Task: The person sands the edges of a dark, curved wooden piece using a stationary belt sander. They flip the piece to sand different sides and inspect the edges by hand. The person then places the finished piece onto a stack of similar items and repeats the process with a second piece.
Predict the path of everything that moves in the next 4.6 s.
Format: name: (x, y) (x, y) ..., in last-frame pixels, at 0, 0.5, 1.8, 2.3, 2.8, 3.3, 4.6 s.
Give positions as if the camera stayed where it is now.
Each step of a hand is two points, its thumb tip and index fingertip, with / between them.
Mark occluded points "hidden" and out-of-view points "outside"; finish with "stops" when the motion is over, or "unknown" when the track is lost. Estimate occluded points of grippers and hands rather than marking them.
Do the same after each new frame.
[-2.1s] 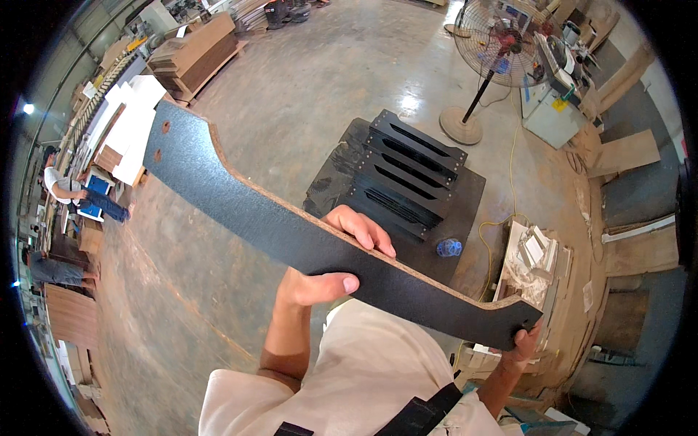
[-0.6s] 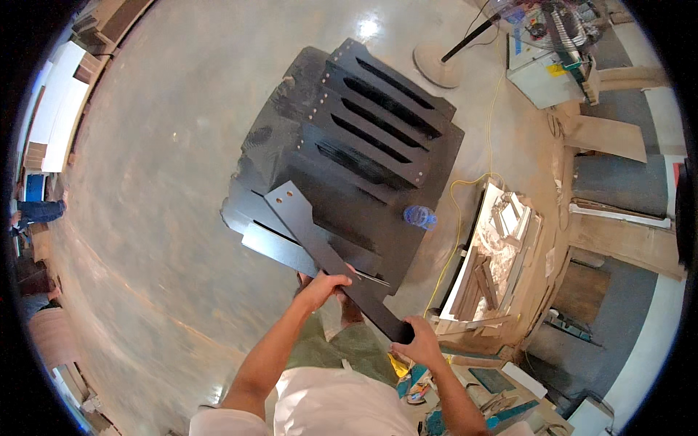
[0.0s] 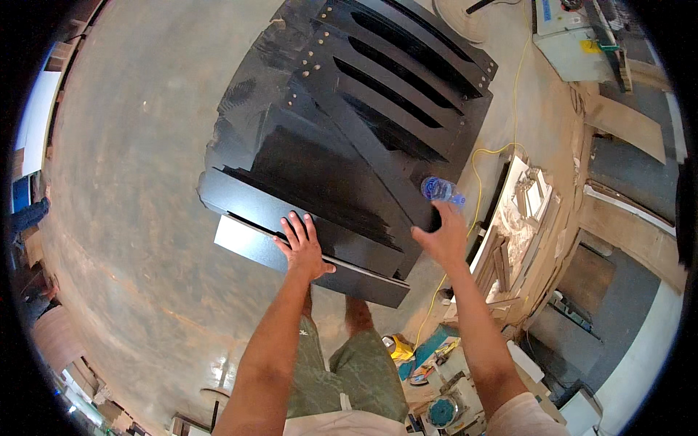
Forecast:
black curved-cutout wooden piece: (369, 147) (386, 102) (376, 100) stops
black straight board with holes: (309, 267) (309, 267) (302, 256) (304, 254) (273, 247) (280, 250) outside
left hand: (336, 269)/(303, 217) (343, 259)/(309, 207) (338, 249)/(320, 222) (339, 245)/(321, 215) (303, 309)/(274, 293) (291, 353)/(266, 344) (434, 385)/(421, 371)
right hand: (416, 231)/(435, 204) (435, 172)/(449, 148) (341, 248)/(343, 219) (342, 243)/(346, 214) (332, 254)/(345, 219) (347, 281)/(352, 248) outside/(390, 432)

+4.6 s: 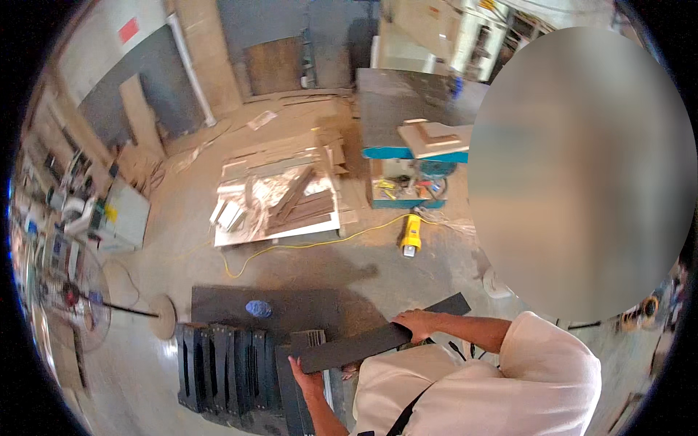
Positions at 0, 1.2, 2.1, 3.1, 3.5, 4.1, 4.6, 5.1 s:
black straight board with holes: (382, 340) (480, 176) (519, 68) (487, 129) (481, 125) (484, 122) (474, 124) (482, 120)
left hand: (291, 360)/(304, 351) (395, 142)/(384, 146) (499, 152)/(494, 122) (457, 142)/(447, 118) (454, 136)/(440, 115) (460, 135)/(444, 115) (446, 137)/(428, 115) (460, 137)/(443, 118)
right hand: (415, 340)/(395, 320) (492, 188)/(490, 159) (527, 112)/(527, 94) (497, 158)/(493, 158) (494, 157)/(491, 157) stops

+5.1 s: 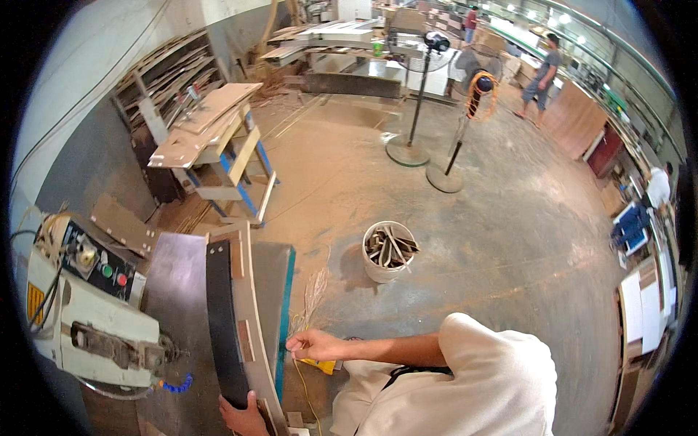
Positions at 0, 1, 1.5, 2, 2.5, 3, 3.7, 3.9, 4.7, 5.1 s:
black straight board with holes: (222, 325) (229, 332) (229, 348) (232, 346) (231, 344) (244, 349) (247, 353) (242, 362) (243, 369) (243, 386)
wooden jig with stop blocks: (242, 330) (249, 336) (250, 354) (253, 354) (253, 354) (267, 357) (270, 358) (266, 370) (273, 370) (280, 372)
left hand: (256, 390)/(221, 393) (261, 398)/(228, 402) (264, 423)/(223, 424) (270, 423)/(227, 423) (270, 423)/(227, 424) (272, 427)/(227, 424) (273, 429)/(228, 423) (269, 431)/(226, 426) (273, 432)/(228, 431) outside
right hand: (295, 353)/(290, 346) (307, 357)/(302, 350) (306, 360)/(296, 347) (262, 331)/(248, 309) (229, 299)/(227, 272) (250, 302)/(252, 276) (243, 323)/(239, 287) (219, 315)/(217, 271) (245, 305)/(243, 276) (252, 296)/(248, 265)

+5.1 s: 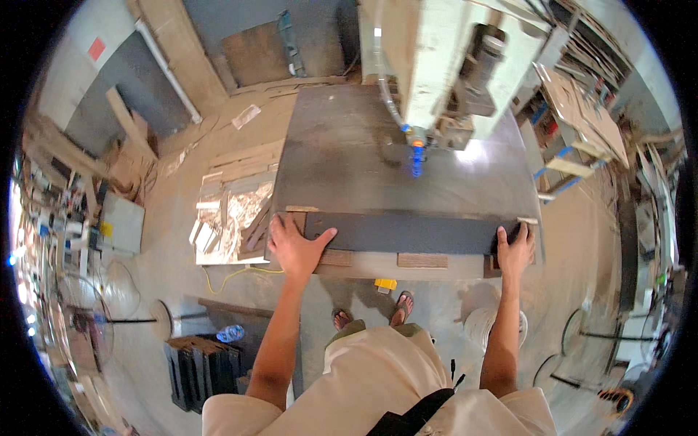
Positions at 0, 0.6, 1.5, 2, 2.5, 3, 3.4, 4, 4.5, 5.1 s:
black straight board with holes: (409, 233) (399, 231) (398, 229) (388, 230) (381, 223) (370, 234) (371, 234) (366, 232) (366, 234) (373, 229)
wooden jig with stop blocks: (408, 257) (399, 254) (398, 254) (383, 256) (378, 250) (368, 260) stops
left hand: (331, 232)/(285, 214) (329, 229)/(291, 213) (326, 227)/(290, 213) (326, 227)/(291, 213) (326, 225)/(293, 212) (324, 227)/(291, 214) (325, 227)/(292, 212) (323, 225)/(292, 212) (319, 222)/(293, 210) (320, 219)/(301, 204)
right hand: (500, 230)/(526, 222) (491, 231)/(522, 217) (497, 229)/(524, 214) (532, 186)/(527, 197) (495, 190)/(496, 199) (448, 187)/(451, 207) (397, 182)/(411, 209) (352, 192)/(370, 213) (349, 212)/(369, 228) (431, 221)/(444, 230)

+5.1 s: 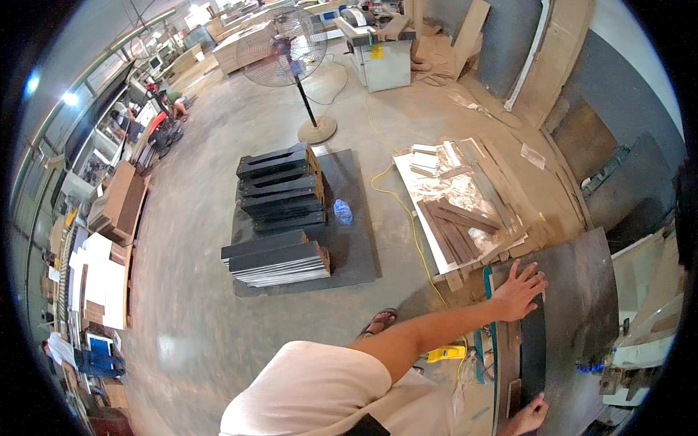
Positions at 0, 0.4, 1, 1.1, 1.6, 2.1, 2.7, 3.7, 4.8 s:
black straight board with holes: (533, 351) (532, 372) (533, 396) (531, 397) (534, 364) (529, 308) (552, 300) (555, 295) (565, 300)
wooden jig with stop blocks: (511, 358) (508, 373) (518, 400) (517, 401) (518, 367) (516, 314) (538, 309) (541, 302) (553, 308)
left hand: (534, 306)/(540, 284) (532, 308)/(542, 299) (523, 310)/(534, 296) (513, 312)/(530, 298) (485, 294)/(518, 270) (471, 243)/(496, 215) (497, 244)/(523, 217) unknown
right hand: (545, 392)/(534, 403) outside outside outside outside (524, 365)/(536, 395) (546, 364)/(559, 385) (555, 357)/(568, 377) (554, 367)/(561, 386)

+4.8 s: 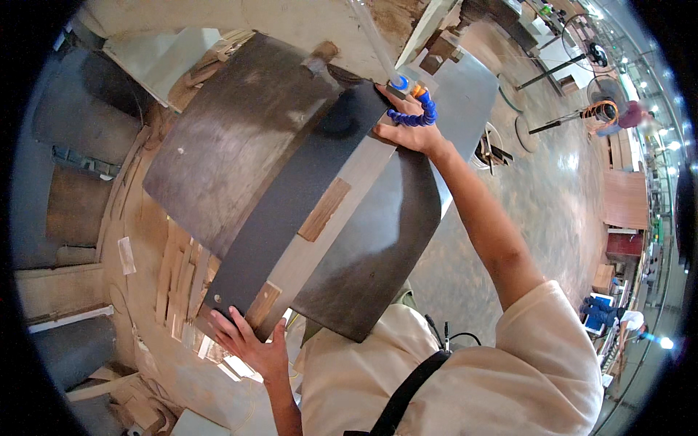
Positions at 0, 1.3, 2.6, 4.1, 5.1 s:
black straight board with holes: (290, 196) (293, 190) (289, 184) stops
wooden jig with stop blocks: (317, 210) (318, 206) (317, 200) (315, 197) (320, 195)
left hand: (284, 319)/(230, 305) (281, 315)/(226, 303) (281, 312)/(226, 300) (279, 308)/(227, 298) (277, 306)/(225, 295)
right hand: (374, 130)/(381, 93) (377, 127)/(382, 93) (375, 121)/(383, 88) (379, 117)/(382, 77) (381, 117)/(388, 78)

